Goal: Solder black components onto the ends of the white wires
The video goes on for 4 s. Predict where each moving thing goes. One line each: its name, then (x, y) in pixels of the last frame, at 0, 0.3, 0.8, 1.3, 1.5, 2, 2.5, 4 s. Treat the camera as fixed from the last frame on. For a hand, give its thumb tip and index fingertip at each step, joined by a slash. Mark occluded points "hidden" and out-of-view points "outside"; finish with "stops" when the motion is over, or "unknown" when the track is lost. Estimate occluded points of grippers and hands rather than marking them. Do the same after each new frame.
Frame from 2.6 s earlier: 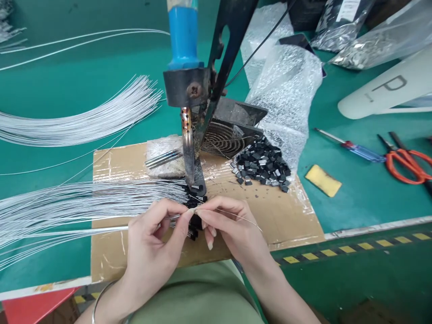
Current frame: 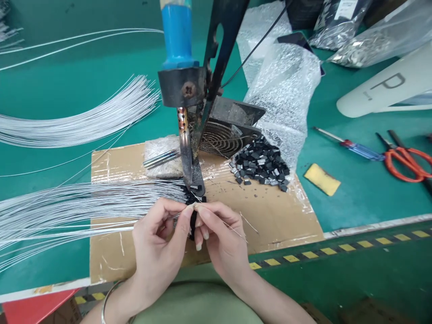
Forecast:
thin silver solder wire: (233, 229) (234, 224) (236, 220) (286, 216) (284, 216) (273, 209) (249, 221) (237, 228)
pair of white wires: (108, 224) (108, 224) (109, 225) (107, 223) (107, 223) (108, 221) (107, 219) (107, 202)
small black component: hidden hidden hidden (246, 180) (242, 181) (236, 190) (197, 207) (188, 193)
left hand: (190, 210)/(190, 218) (188, 211)/(189, 217) (188, 212)/(189, 217) (185, 208)/(186, 211) (184, 208)/(186, 212) (186, 207)/(185, 213) (190, 209)/(190, 217) (188, 199)/(186, 206)
right hand: (200, 209)/(197, 211) (201, 209)/(197, 212) (201, 210)/(198, 212) (251, 182)/(252, 180) (248, 182)/(250, 182) (233, 195)/(237, 189) (200, 212)/(198, 202) (214, 208)/(220, 223)

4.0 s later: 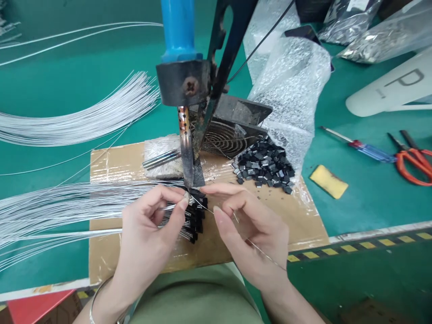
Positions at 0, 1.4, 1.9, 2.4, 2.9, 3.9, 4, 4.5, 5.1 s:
pair of white wires: (105, 205) (101, 203) (99, 203) (97, 204) (97, 205) (93, 207) stops
left hand: (189, 201)/(186, 209) (183, 192)/(183, 197) (181, 192)/(181, 198) (183, 193)/(182, 198) (184, 193)/(183, 199) stops
right hand: (216, 212)/(221, 227) (208, 204)/(217, 220) (208, 204)/(217, 220) (206, 203)/(216, 219) (206, 203)/(214, 220) (206, 202)/(214, 220) (206, 203)/(213, 220) (204, 205)/(211, 220) (202, 208)/(206, 219)

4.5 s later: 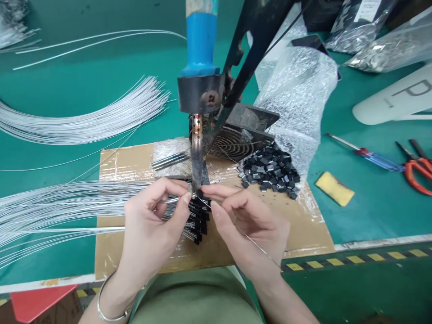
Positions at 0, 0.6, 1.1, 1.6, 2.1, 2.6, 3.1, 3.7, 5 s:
thin silver solder wire: (242, 231) (242, 236) (242, 236) (242, 236) (242, 237) (239, 238) (238, 239) (251, 232) (237, 239)
left hand: (192, 195)/(191, 203) (191, 196)/(191, 202) (189, 197)/(190, 203) (190, 198)/(191, 204) (189, 197)/(191, 205) (188, 198)/(192, 206) (187, 197)/(192, 206) (184, 203)/(187, 209) (187, 198)/(192, 205)
right hand: (211, 206)/(218, 221) (209, 209)/(214, 219) (209, 208)/(213, 218) (209, 209)/(212, 218) (208, 208)/(211, 217) (208, 206)/(208, 215) (207, 207)/(208, 218) (220, 205)/(224, 218) (205, 208)/(206, 215)

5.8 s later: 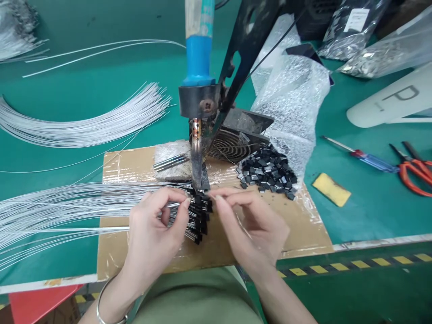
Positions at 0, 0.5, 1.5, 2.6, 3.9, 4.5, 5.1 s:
thin silver solder wire: (244, 229) (305, 197) (310, 203) (279, 236) (234, 242) (239, 245) (237, 234)
thin white wire: (81, 162) (81, 162) (76, 165) outside (48, 214) (80, 228) (115, 232)
left hand: (184, 201)/(188, 207) (129, 165)/(123, 160) (151, 136)/(155, 141) (143, 220)/(134, 229) (133, 203)/(138, 198) (171, 207)/(178, 206) (195, 223)/(191, 236)
right hand: (222, 199)/(224, 205) (355, 183)/(292, 178) (312, 180)/(282, 188) (260, 212)/(239, 227) (200, 235)/(207, 251) (202, 236)/(207, 250) (215, 218)/(203, 229)

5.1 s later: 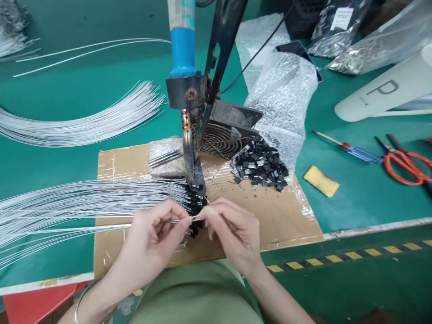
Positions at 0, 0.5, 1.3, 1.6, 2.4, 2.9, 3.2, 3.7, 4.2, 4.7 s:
thin silver solder wire: (231, 226) (232, 219) (231, 218) (233, 217) (233, 218) (232, 221) (232, 216) (232, 219) (232, 216) (235, 216)
thin white wire: (108, 223) (110, 215) (112, 214) (111, 216) (111, 216) (109, 219) (110, 220) (111, 220) stops
left hand: (190, 217)/(186, 230) (189, 211)/(186, 220) (190, 211)/(189, 224) (189, 213)/(188, 227) (188, 210)/(188, 220) (189, 208)/(189, 219) (187, 208)/(187, 221) (185, 208)/(188, 217) (185, 211)/(186, 219) (186, 213)/(187, 220)
right hand: (209, 211)/(197, 222) (204, 206)/(193, 207) (198, 211)/(195, 210) (198, 214)/(195, 214) (198, 208)/(196, 213) (199, 209)/(193, 210) (212, 201)/(198, 202) (196, 210)/(194, 212) (197, 210)/(195, 213) (200, 210)/(197, 216)

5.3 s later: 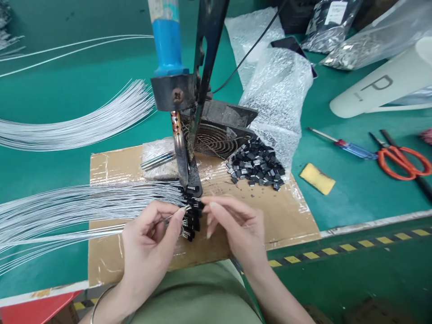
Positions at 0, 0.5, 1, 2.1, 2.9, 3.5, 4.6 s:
thin silver solder wire: (240, 221) (271, 226) (275, 225) (236, 225) (237, 229) (233, 228) (230, 224)
thin white wire: (105, 229) (103, 228) (104, 226) (107, 221) (107, 218) (102, 209) (100, 202)
small black component: hidden (238, 176) (233, 182) (193, 209) (191, 206) (185, 196) (183, 190)
left hand: (180, 211)/(181, 219) (181, 213)/(182, 215) (181, 211)/(180, 216) (191, 215)/(191, 223) (190, 207)/(188, 217) (184, 198)/(183, 203) (178, 190)/(179, 195)
right hand: (209, 203)/(202, 201) (240, 179)/(237, 183) (236, 185)/(235, 184) (196, 205)/(195, 212) (224, 205)/(205, 188) (205, 208)/(211, 220) (201, 202)/(209, 215)

